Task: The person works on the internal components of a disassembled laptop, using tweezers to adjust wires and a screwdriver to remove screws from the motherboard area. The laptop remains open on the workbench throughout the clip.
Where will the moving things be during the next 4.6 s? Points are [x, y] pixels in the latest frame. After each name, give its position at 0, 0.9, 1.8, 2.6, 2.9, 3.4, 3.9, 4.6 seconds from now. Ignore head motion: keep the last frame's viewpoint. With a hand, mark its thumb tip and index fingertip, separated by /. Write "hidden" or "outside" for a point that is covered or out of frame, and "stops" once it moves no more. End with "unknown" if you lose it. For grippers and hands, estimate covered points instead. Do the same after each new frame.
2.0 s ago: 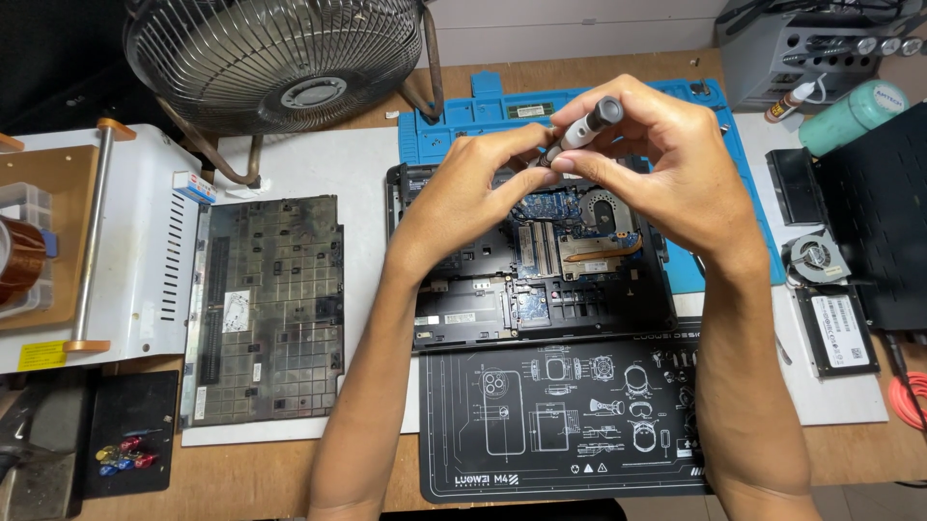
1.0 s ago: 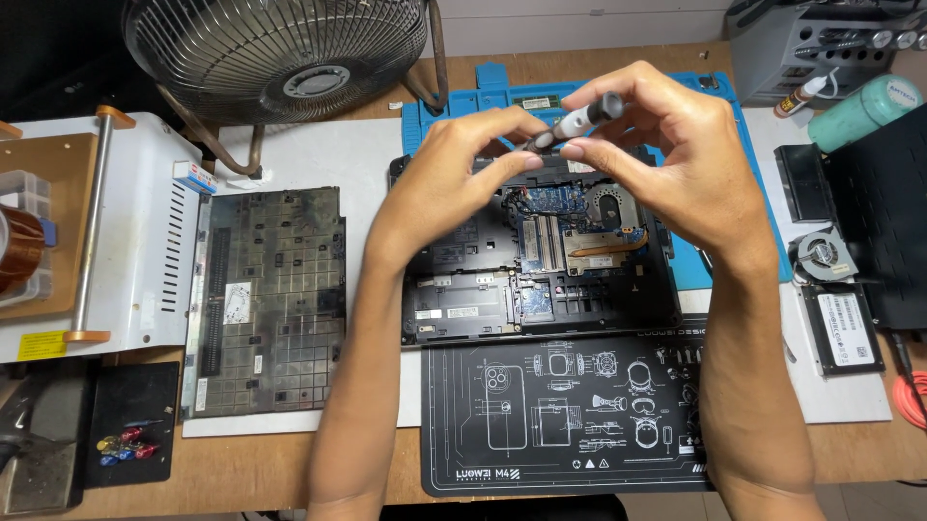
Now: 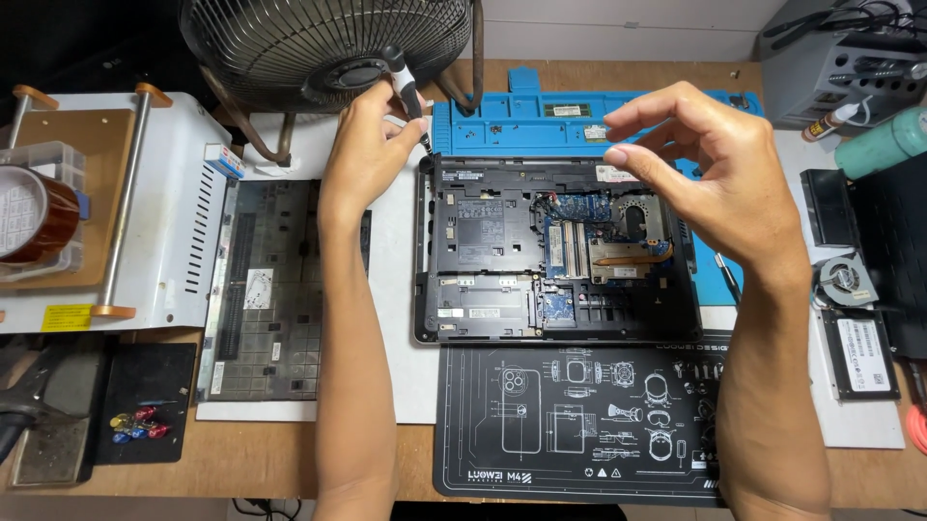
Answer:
left hand: [422, 118]/[424, 109] [420, 119]/[420, 109] [415, 120]/[412, 109] [419, 119]/[418, 108] [420, 122]/[419, 111] [427, 124]/[424, 115] [437, 126]/[424, 108] [444, 130]/[417, 130]

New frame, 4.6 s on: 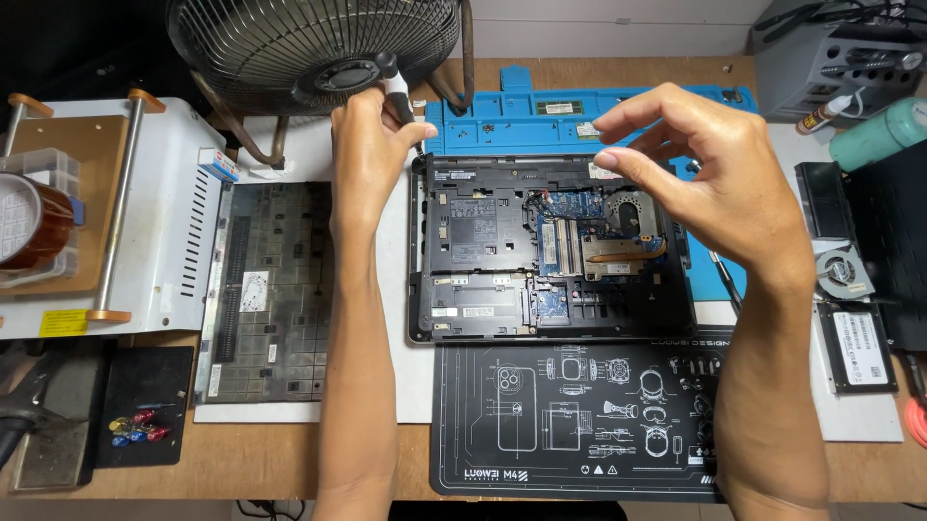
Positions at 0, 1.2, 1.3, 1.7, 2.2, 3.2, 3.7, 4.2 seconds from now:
black and white precision screwdriver: [401, 100] [425, 104] [425, 98] [427, 100] [424, 100] [419, 104] [429, 102] [428, 100]
left hand: [437, 129]/[411, 129] [443, 125]/[427, 108] [440, 119]/[440, 92] [436, 123]/[430, 114] [444, 131]/[432, 107] [441, 133]/[434, 108] [440, 136]/[440, 100] [437, 136]/[439, 97]
right hand: [599, 157]/[603, 135] [551, 178]/[553, 159] [515, 177]/[518, 155] [420, 82]/[410, 28] [403, 92]/[423, 61] [400, 102]/[409, 83] [407, 102]/[414, 85] [410, 105]/[414, 84]

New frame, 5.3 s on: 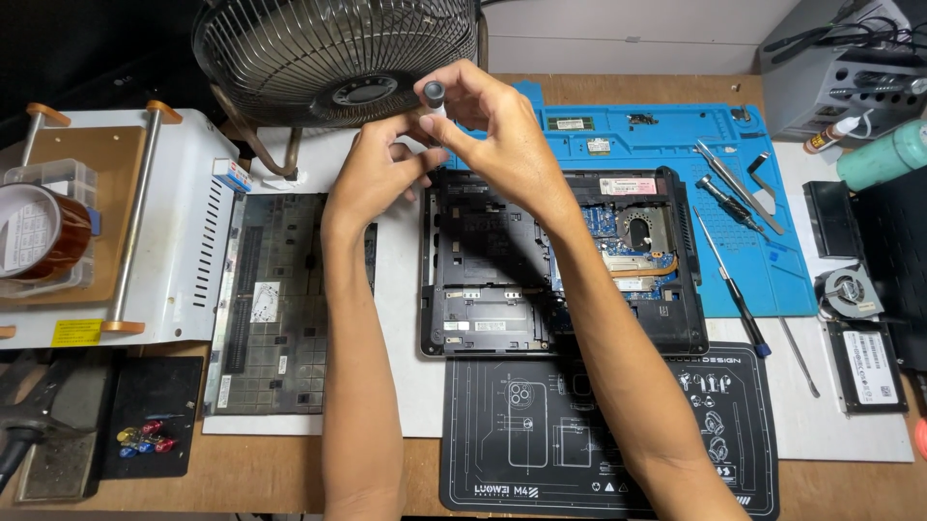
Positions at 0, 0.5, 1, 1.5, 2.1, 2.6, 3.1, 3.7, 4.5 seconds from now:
left hand: [444, 152]/[446, 135] [442, 151]/[446, 137] [450, 155]/[446, 132] [456, 151]/[452, 126] [448, 159]/[437, 158] [454, 168]/[440, 144] [435, 181]/[432, 179] [435, 180]/[437, 171] [433, 182]/[433, 177]

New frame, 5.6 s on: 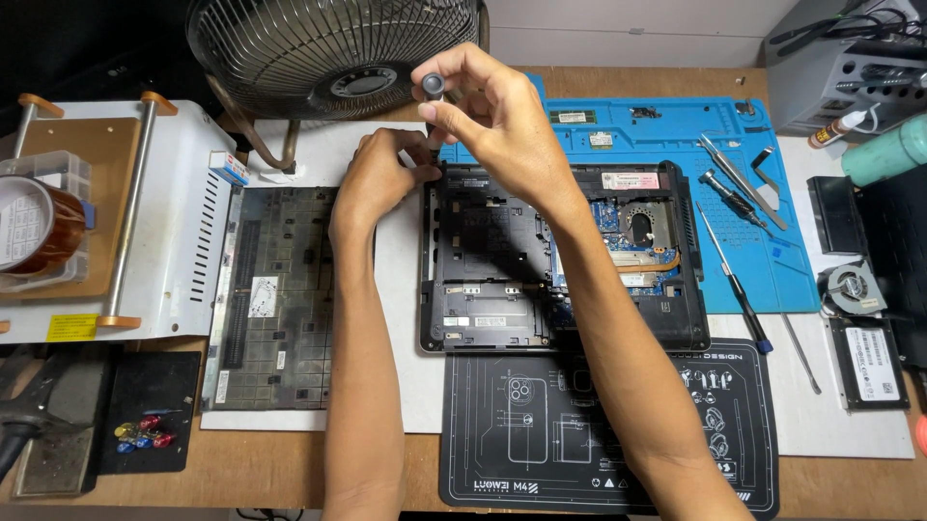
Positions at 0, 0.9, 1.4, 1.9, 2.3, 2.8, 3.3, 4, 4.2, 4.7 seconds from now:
black and white precision screwdriver: [435, 116] [469, 86] [504, 121] [501, 123] [518, 121] [588, 95] [597, 115] [565, 127] [553, 131] [547, 131]
left hand: [437, 174]/[437, 165] [456, 159]/[465, 155] [481, 144]/[473, 129] [475, 147]/[467, 129] [486, 151]/[468, 135] [502, 142]/[475, 142] [495, 142]/[473, 143] [489, 142]/[473, 146] stops
right hand: [421, 108]/[417, 82] [466, 72]/[463, 75] [475, 136]/[497, 150] [474, 142]/[482, 150] [477, 143]/[487, 152] [546, 115]/[548, 124] [580, 132]/[588, 136] [558, 143]/[554, 137] [547, 149]/[541, 129] [538, 146]/[536, 129]

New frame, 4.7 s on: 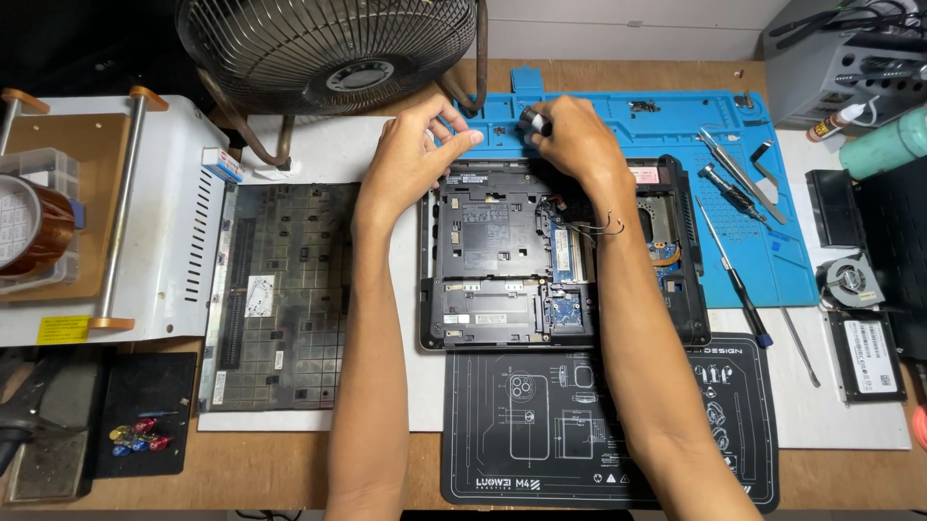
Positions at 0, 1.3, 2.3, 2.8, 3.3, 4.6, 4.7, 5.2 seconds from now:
black and white precision screwdriver: [540, 124] [537, 127] [530, 132] [540, 111] [582, 89] [536, 116] [540, 119] [538, 126]
right hand: [532, 139]/[530, 122] [529, 148]/[530, 148] [520, 149]/[522, 146] [525, 131]/[526, 121] [539, 94]/[538, 111] [527, 132]/[506, 129] [537, 137]/[512, 136] [538, 140]/[508, 139]

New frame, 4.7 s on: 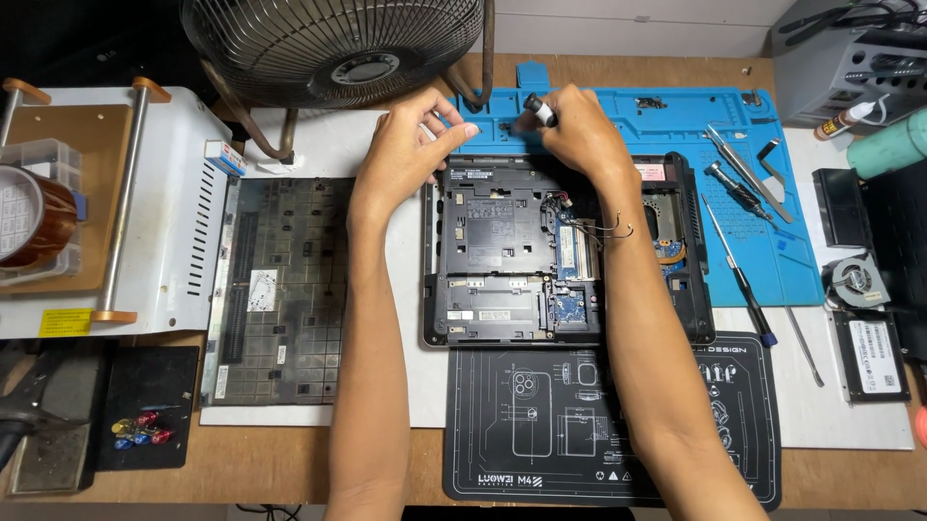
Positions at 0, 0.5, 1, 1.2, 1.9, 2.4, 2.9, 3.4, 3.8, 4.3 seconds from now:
black and white precision screwdriver: [545, 114] [542, 122] [533, 128] stops
right hand: [541, 133]/[516, 132] [542, 136]/[512, 135] [527, 142]/[502, 140] [535, 142]/[501, 139] [527, 143]/[508, 140] [526, 143]/[517, 144] [530, 141]/[517, 143] [527, 140]/[514, 146] [525, 140]/[507, 146] [520, 145]/[519, 144]

